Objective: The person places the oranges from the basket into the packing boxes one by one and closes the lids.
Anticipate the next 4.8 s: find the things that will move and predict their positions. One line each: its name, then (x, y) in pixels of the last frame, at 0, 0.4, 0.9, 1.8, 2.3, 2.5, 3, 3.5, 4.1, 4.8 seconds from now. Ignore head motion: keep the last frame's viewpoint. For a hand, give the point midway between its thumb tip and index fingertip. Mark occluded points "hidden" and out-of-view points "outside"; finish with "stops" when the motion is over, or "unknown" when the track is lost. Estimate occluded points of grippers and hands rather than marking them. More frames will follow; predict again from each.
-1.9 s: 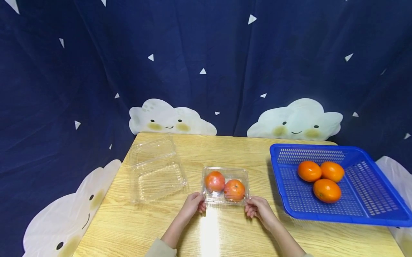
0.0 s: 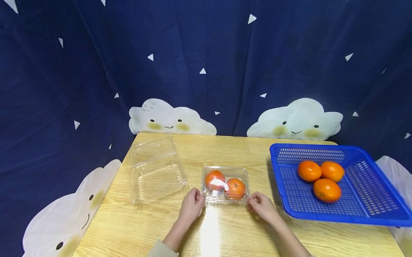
clear plastic box with two oranges: (225, 185) (225, 185) (225, 185) (226, 179) (226, 173) (227, 171) (227, 164) (228, 158) (229, 153) (228, 148)
left hand: (204, 196) (207, 189) (215, 191) (215, 185) (216, 178) (217, 175) (217, 168) (219, 162) (220, 156) (221, 151)
right hand: (250, 200) (247, 191) (238, 193) (238, 188) (239, 180) (239, 177) (238, 171) (239, 164) (240, 157) (241, 153)

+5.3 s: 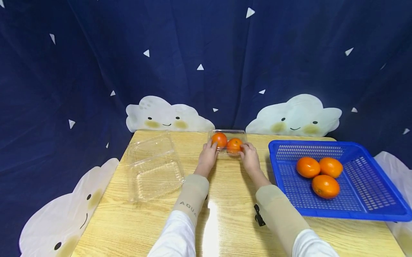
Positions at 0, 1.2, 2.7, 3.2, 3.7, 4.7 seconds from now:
left hand: (219, 147) (219, 145) (179, 162) (149, 169) (134, 181) (131, 189)
right hand: (242, 148) (243, 146) (219, 162) (203, 166) (190, 169) (183, 173)

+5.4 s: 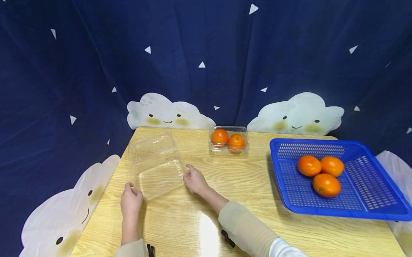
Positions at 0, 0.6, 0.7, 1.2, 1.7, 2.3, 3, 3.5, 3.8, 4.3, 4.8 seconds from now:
clear plastic clamshell box: (157, 165) (163, 170) (164, 170) (172, 174) (179, 177) (181, 176) (184, 174) (187, 172) (190, 172) (197, 171) (202, 170)
left hand: (137, 188) (142, 191) (143, 192) (147, 195) (152, 197) (155, 198) (158, 197) (162, 196) (165, 194) (171, 192) (175, 189)
right hand: (187, 170) (192, 171) (192, 170) (196, 168) (202, 166) (205, 165) (208, 163) (212, 163) (215, 163) (221, 163) (226, 163)

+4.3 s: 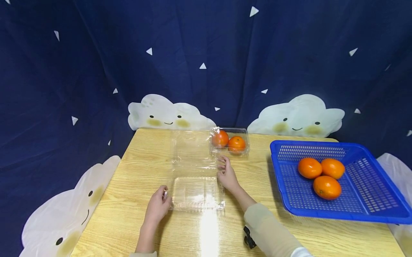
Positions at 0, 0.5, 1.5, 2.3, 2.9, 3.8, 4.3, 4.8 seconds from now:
clear plastic clamshell box: (197, 172) (202, 172) (211, 170) (218, 167) (221, 167) (226, 167) (229, 166) (229, 166)
left hand: (171, 193) (175, 190) (183, 186) (189, 184) (193, 185) (200, 183) stops
right hand: (222, 164) (226, 164) (235, 163) (241, 162) (245, 162) (251, 161) stops

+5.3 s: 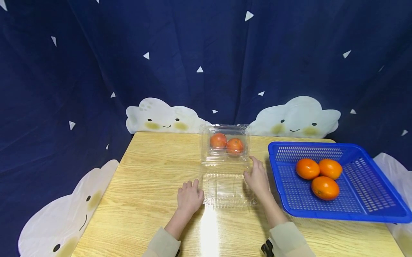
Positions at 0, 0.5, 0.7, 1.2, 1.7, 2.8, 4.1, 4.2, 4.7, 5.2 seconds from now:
orange: (325, 188) (325, 188) (325, 188) (325, 188) hidden (326, 188) (321, 190) (320, 190) (317, 191) (311, 186)
right hand: (250, 164) (257, 161) (267, 160) (292, 162) (312, 170) (321, 180) (319, 184) (319, 184) (316, 185) (312, 180)

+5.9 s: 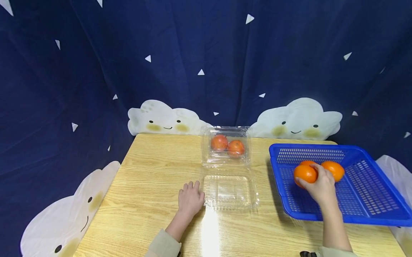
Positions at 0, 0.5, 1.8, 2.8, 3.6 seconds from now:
orange: (306, 176) (296, 170) (260, 168) (239, 172) (223, 178)
right hand: (307, 173) (297, 167) (260, 166) (237, 170) (222, 177)

